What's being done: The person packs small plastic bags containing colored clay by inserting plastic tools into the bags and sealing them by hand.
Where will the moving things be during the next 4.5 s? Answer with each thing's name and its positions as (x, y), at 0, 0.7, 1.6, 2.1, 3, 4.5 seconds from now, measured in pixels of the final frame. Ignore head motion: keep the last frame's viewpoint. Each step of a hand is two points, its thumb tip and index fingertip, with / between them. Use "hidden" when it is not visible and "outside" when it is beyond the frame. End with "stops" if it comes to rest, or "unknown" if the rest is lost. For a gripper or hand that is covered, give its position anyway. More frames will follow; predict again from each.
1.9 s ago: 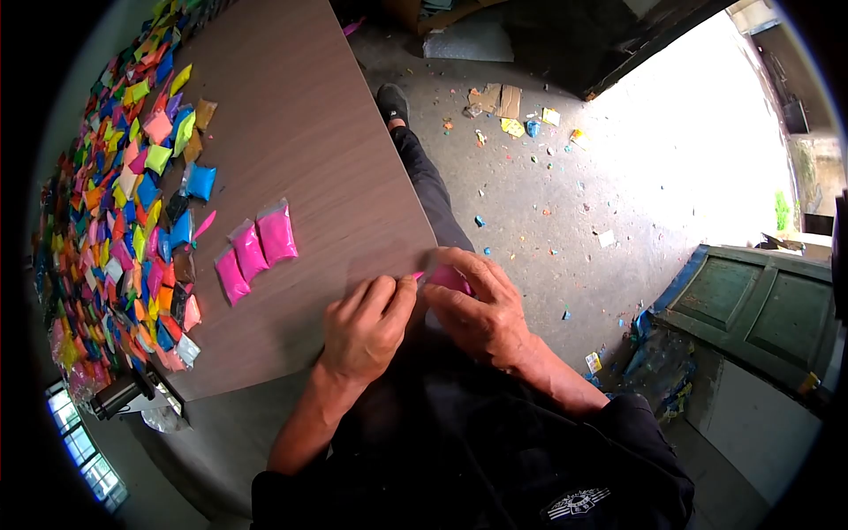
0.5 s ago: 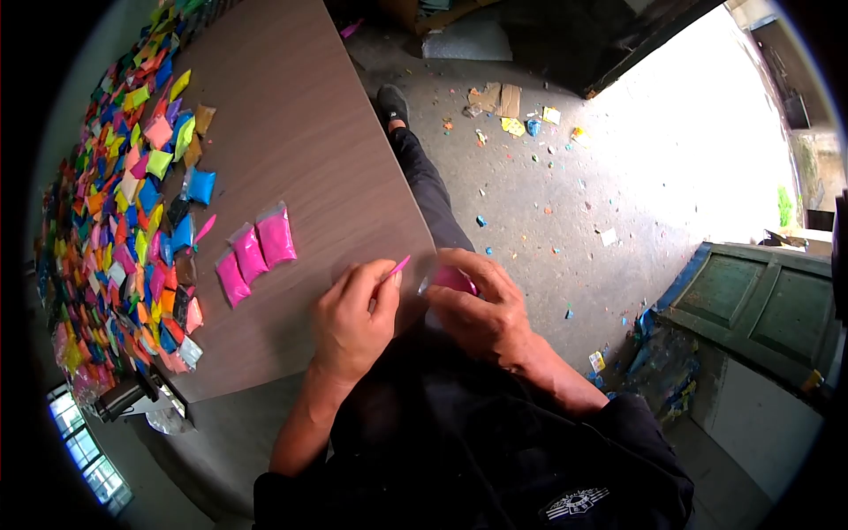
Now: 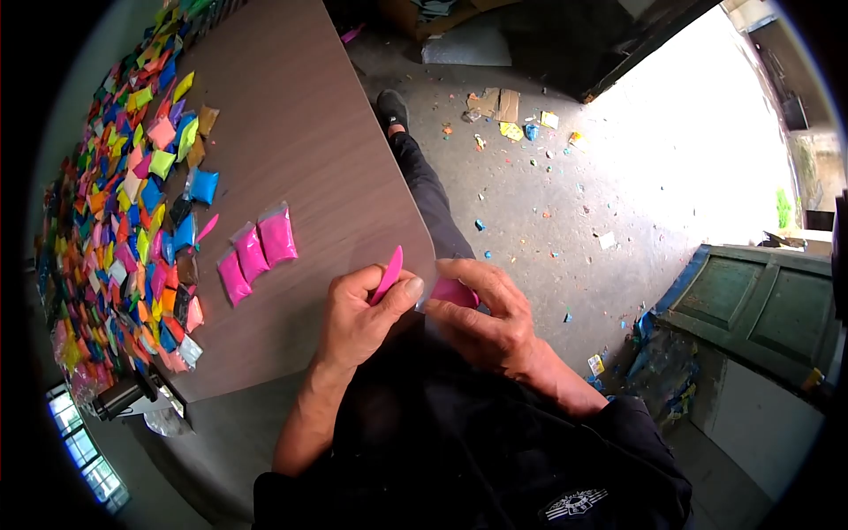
pink plastic clay knife: (387, 277) (403, 252) (439, 285) (366, 306) (258, 336) (221, 334)
bag of pink clay: (450, 293) (489, 271) (516, 241) (391, 268) (310, 281) (264, 322)
left hand: (416, 281)/(414, 285) (427, 254)/(427, 259) (429, 282)/(431, 264) (315, 317)/(308, 312) (247, 326)/(244, 325) (251, 321)/(265, 325)
right hand: (443, 316)/(433, 302) (479, 289)/(478, 273) (523, 237)/(509, 219) (401, 246)/(387, 244) (302, 269)/(304, 261) (261, 312)/(268, 313)

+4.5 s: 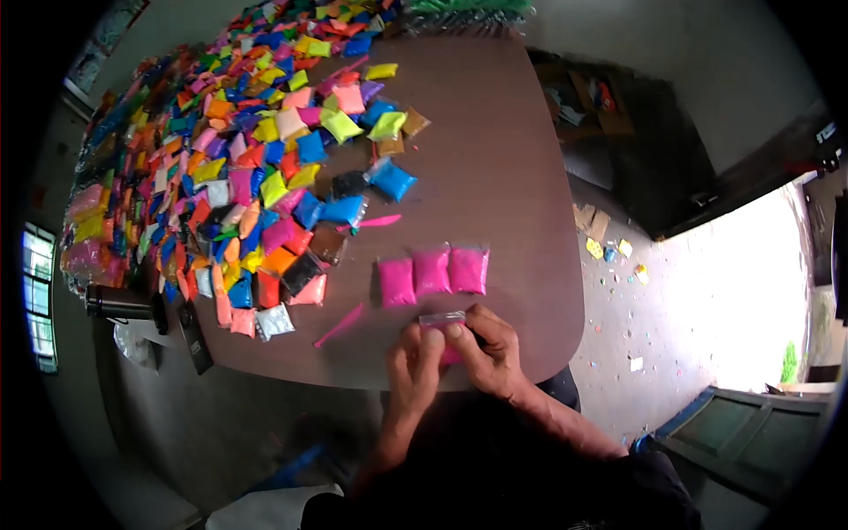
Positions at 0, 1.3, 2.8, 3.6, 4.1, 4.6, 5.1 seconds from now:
bag of pink clay: (445, 337) (449, 318) (441, 331) (416, 322) (379, 326) (414, 344) (457, 332)
left hand: (432, 331)/(437, 339) (451, 333)/(447, 334) (452, 336)/(442, 338) (416, 331)/(417, 324) (387, 339)/(387, 330) (407, 346)/(409, 344) (445, 330)/(444, 328)
right hand: (453, 327)/(452, 330) (463, 315)/(456, 306) (457, 326)/(449, 318) (429, 317)/(421, 314) (386, 327)/(381, 319) (423, 343)/(414, 331) (469, 330)/(462, 312)

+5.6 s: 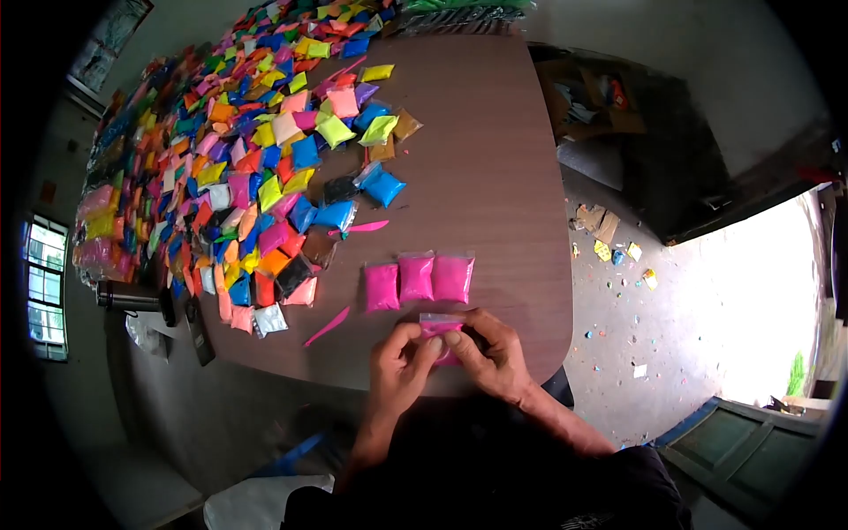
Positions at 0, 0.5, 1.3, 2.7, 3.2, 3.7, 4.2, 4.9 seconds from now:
bag of pink clay: (441, 337) (377, 288) (378, 273) (371, 258) stops
bag of pink clay: (276, 237) (276, 237) (276, 237) (279, 238) (490, 308) (495, 311) (492, 315) (501, 315)
bag of pink clay: (416, 276) (416, 276) (414, 267) (402, 256) (408, 254) stops
bag of pink clay: (453, 278) (453, 278) (448, 262) (437, 248) (443, 256) stops
left hand: (433, 340)/(430, 334) (371, 292)/(366, 286) (390, 294)/(373, 269) (272, 249)/(265, 230) (480, 314)/(470, 296) (495, 305)/(498, 303) (493, 301)/(493, 296) (513, 326)/(501, 303)
right hand: (449, 337)/(445, 321) (469, 316)/(463, 293) (430, 294)/(417, 276) (432, 284)/(437, 268) (506, 324)/(503, 298) (508, 327)/(500, 307) (510, 328)/(504, 320) (522, 324)/(511, 314)

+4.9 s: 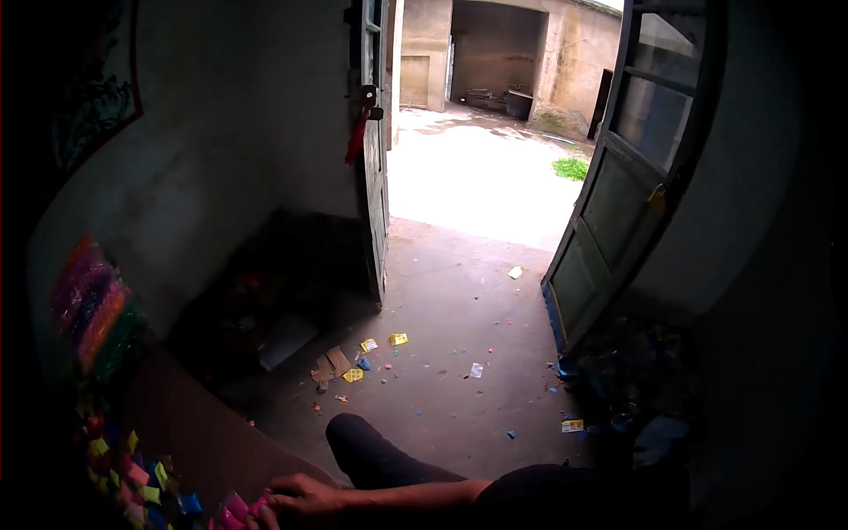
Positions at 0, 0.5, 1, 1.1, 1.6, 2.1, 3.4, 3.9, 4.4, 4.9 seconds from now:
bag of pink clay: (260, 505) (266, 515) (275, 523) (272, 521) (271, 524) (266, 515) (270, 518) (271, 520) (274, 522) (269, 515)
left hand: (259, 504)/(261, 499) (262, 515)/(268, 510) (268, 515)/(276, 513) (262, 516)/(271, 515) (262, 519)/(275, 520) (268, 518)/(272, 518) stops
right hand: (271, 498)/(271, 498) (275, 510)/(278, 510) (276, 511)/(279, 510) (276, 512)/(279, 511) (282, 518)/(279, 514) (275, 513)/(274, 508) (277, 506)/(275, 506) (279, 506)/(283, 505) (281, 512)/(282, 510) (277, 505)/(277, 504)

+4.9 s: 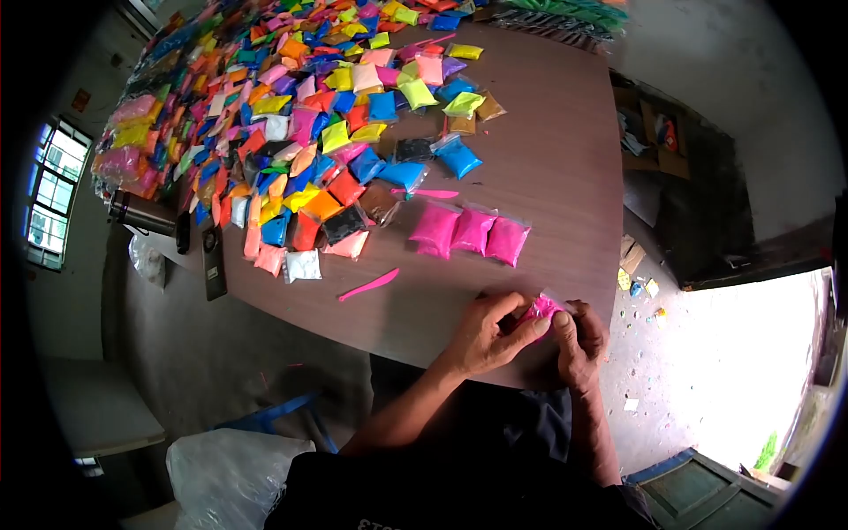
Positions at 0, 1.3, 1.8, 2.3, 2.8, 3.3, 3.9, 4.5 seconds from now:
left hand: (541, 315)/(532, 317) (533, 312)/(525, 312) (534, 313)/(525, 313) (534, 315)/(525, 314) (539, 314)/(533, 311) (539, 316)/(522, 319) (537, 326)/(513, 321) (539, 326)/(522, 315)

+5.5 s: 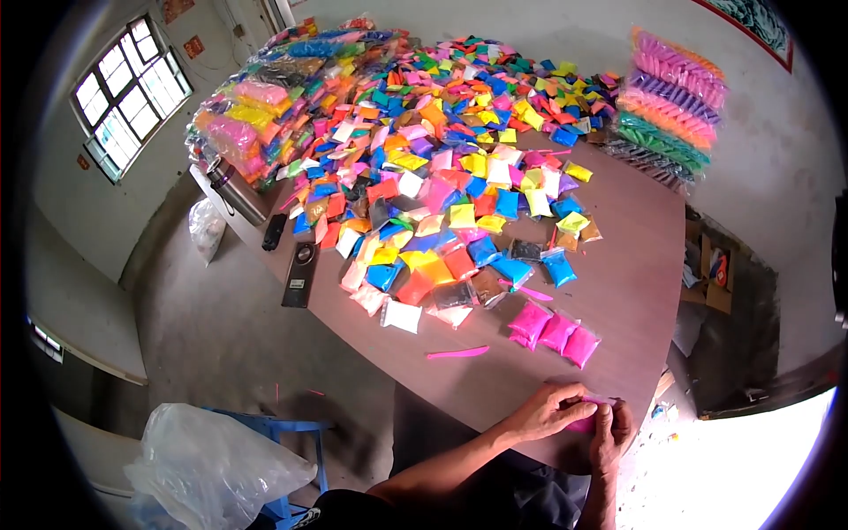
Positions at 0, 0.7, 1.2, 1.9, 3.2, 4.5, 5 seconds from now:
bag of pink clay: (590, 413) (585, 412) (594, 406) (602, 396) (592, 404) stops

